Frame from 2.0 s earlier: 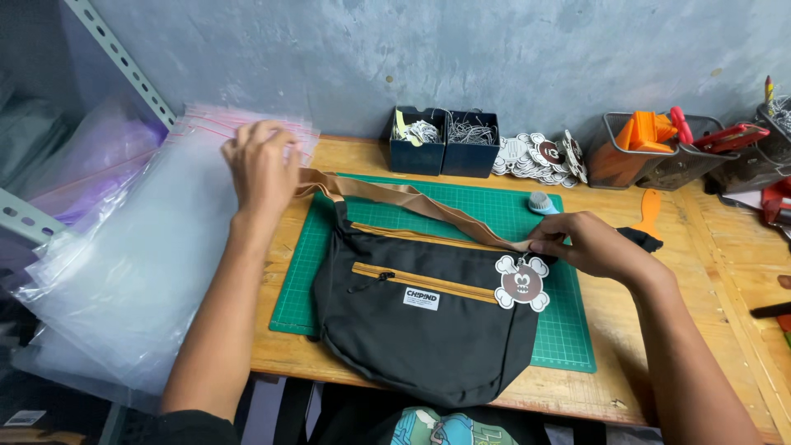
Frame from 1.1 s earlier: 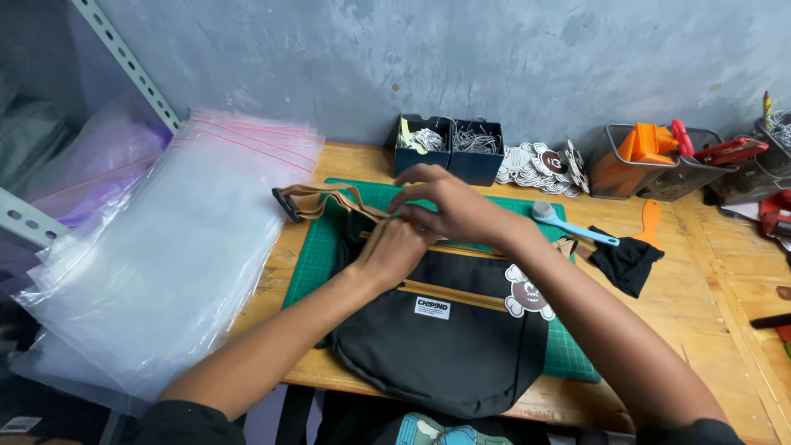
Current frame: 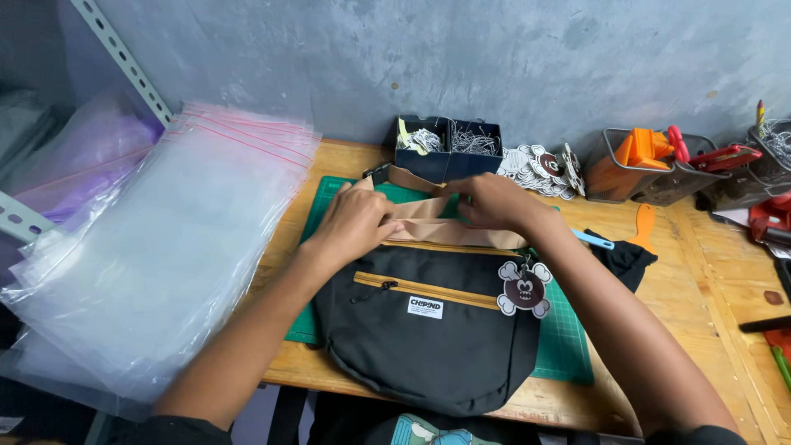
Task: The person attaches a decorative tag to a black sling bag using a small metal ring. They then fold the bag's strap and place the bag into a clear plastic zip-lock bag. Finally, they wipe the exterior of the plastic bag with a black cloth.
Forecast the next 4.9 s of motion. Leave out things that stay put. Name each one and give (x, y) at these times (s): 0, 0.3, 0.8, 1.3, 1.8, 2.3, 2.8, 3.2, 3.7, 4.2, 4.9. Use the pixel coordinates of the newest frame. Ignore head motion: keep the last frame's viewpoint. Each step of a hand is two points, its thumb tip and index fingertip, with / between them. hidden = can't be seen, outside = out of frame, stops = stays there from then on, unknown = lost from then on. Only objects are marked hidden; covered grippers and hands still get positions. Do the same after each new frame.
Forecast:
left hand: (396, 227)/(387, 225) (385, 221)/(378, 222) (380, 231)/(376, 228) (379, 216)/(378, 208) (378, 214)/(377, 217) (375, 222)/(365, 221) (377, 223)/(364, 218) (371, 222)/(359, 216) (419, 228)/(420, 210) (399, 232)/(402, 214) (401, 251)/(400, 248)
right hand: (462, 209)/(445, 199) (443, 239)/(449, 222) (470, 228)/(482, 223) (469, 233)/(462, 197) (465, 220)/(472, 213) (470, 220)/(472, 217) (471, 224)/(460, 190) (464, 222)/(456, 205) (463, 228)/(459, 208) (447, 225)/(448, 214) (445, 222)/(451, 213)

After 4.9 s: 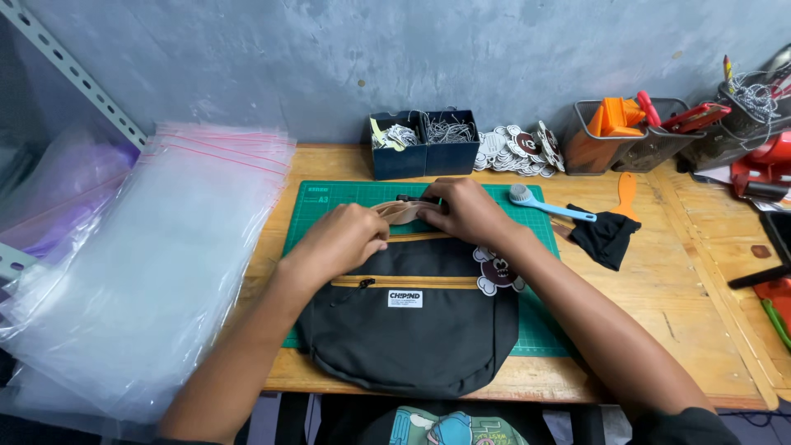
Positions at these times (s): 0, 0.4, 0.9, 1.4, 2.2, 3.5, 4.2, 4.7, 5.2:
black sling bag with tan strap: (409, 308) (409, 308) (409, 308) (412, 312) (402, 296) (399, 290) (400, 291) (397, 296) (400, 298)
brown and white skull tag: (499, 271) (499, 271) (499, 271) (507, 275) (506, 271) (504, 250) (503, 239) (501, 250) (502, 254)
left hand: (380, 248)/(379, 245) (383, 249)/(365, 243) (364, 238)/(358, 243) (364, 224)/(361, 224) (377, 235)/(368, 224) (395, 220)/(368, 236) (401, 233)/(380, 239) (391, 254)/(376, 245) (395, 256)/(382, 252)
right hand: (421, 214)/(426, 204) (422, 220)/(429, 210) (422, 219)/(429, 209) (427, 237)/(424, 225) (415, 240)/(441, 243) (440, 231)/(460, 236) (419, 246)/(424, 245) (371, 268)/(382, 218) (385, 277)/(391, 230)

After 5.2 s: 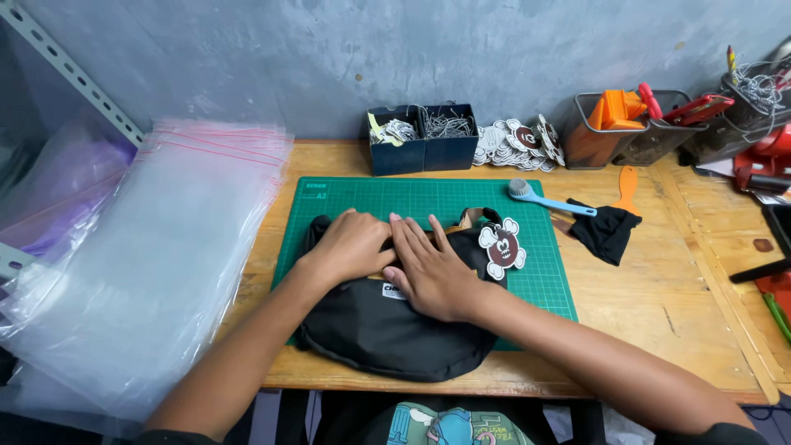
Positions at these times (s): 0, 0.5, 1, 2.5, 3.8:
black sling bag with tan strap: (399, 294) (403, 276) (399, 264) (401, 275) (401, 274)
brown and white skull tag: (502, 248) (500, 227) (492, 215) (510, 230) (510, 230)
left hand: (395, 252)/(381, 248) (390, 232)/(393, 198) (403, 243)/(393, 209) (466, 206)/(467, 205) (464, 208)/(460, 208)
right hand: (384, 272)/(391, 225) (396, 247)/(401, 201) (401, 238)/(404, 207) (470, 207)/(464, 191) (477, 202)/(471, 200)

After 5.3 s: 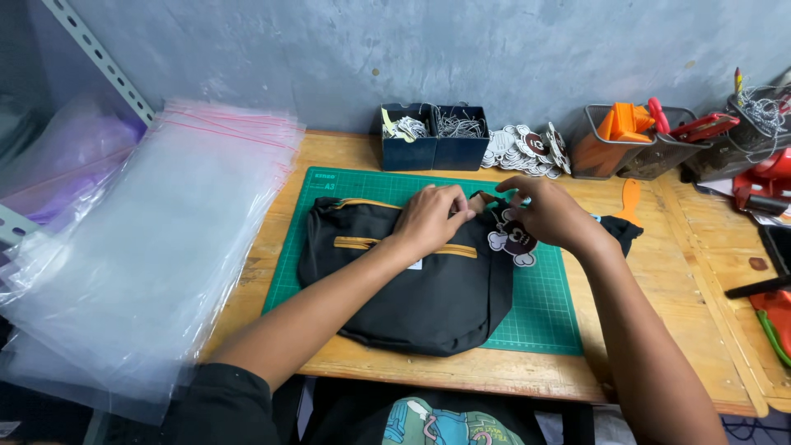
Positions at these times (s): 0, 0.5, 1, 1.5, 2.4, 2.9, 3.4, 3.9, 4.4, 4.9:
black sling bag with tan strap: (407, 271) (407, 270) (407, 271) (408, 271) (409, 272) (415, 271) (408, 249) stops
brown and white skull tag: (514, 237) (485, 240) (484, 238) (487, 237) (481, 239) (513, 230) (501, 217) (496, 220) (490, 224) (490, 224)
left hand: (469, 216)/(459, 214) (466, 209)/(463, 211) (470, 210)/(467, 215) (471, 214)/(460, 225) (464, 215)/(461, 218) (434, 259)/(413, 217) (427, 242)/(401, 192) (421, 254)/(400, 196) (430, 283)/(411, 204) (430, 284)/(411, 204)
right hand: (512, 215)/(500, 190) (495, 229)/(486, 216) (499, 229)/(494, 221) (501, 211)/(501, 209) (469, 204)/(476, 215) (431, 236)/(443, 202) (420, 219)/(437, 178) (419, 239)/(432, 197) stops

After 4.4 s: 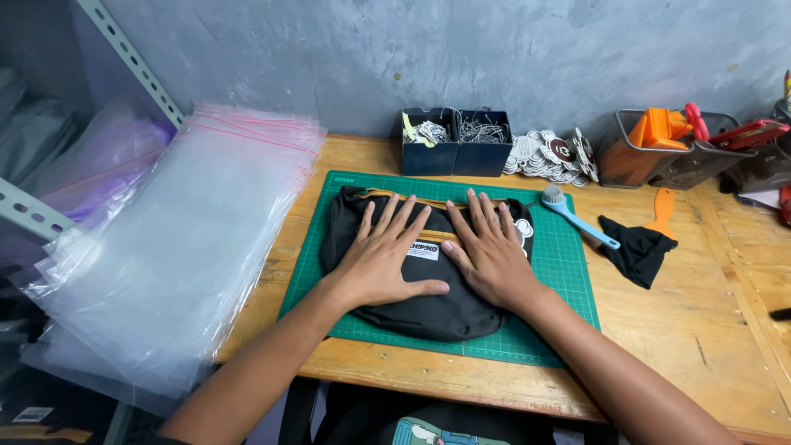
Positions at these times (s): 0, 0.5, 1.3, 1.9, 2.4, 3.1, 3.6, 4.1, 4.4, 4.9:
clear plastic zip-lock bag: (179, 237) (179, 237) (179, 237) (179, 237) (173, 240) (382, 198) (390, 217) (380, 214) stops
left hand: (445, 292)/(428, 210) (446, 292)/(429, 210) (429, 241)/(430, 218) (424, 237)/(427, 219) (292, 195)/(272, 174) (418, 246)/(418, 247) (470, 279)/(435, 257) (439, 250)/(425, 257) (410, 216)/(403, 233) (430, 234)/(413, 188)
right hand: (440, 244)/(446, 204) (440, 245)/(446, 203) (441, 245)/(446, 203) (441, 245)/(447, 204) (438, 245)/(444, 203) (490, 192)/(463, 208) (448, 227)/(460, 249) (453, 230)/(456, 242) (453, 232)/(457, 244) (436, 231)/(431, 212)

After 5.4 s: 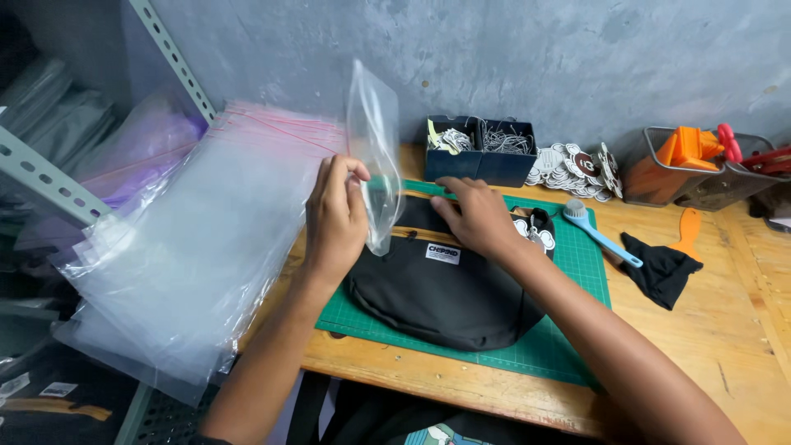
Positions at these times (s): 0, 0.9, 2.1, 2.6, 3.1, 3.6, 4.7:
black sling bag with tan strap: (442, 268) (469, 281) (466, 293) (424, 256) (420, 253) (391, 231) (370, 209)
clear plastic zip-lock bag: (368, 167) (342, 184) (361, 207) (358, 195) (359, 193) (336, 196) (334, 189)
brown and white skull tag: (533, 236) (550, 273) (548, 277) (507, 278) (490, 266) (456, 251) (434, 231)
left hand: (348, 180)/(358, 179) (373, 217)/(388, 195) (389, 258)/(403, 258) (358, 277)/(364, 268) (417, 336)/(377, 272) (378, 299)/(378, 296) (364, 289)/(377, 282)
right hand: (438, 201)/(437, 185) (456, 223)/(454, 220) (445, 228)/(441, 200) (428, 196)/(433, 194) (456, 259)/(449, 188) (409, 226)/(437, 198) (445, 267)/(444, 204)

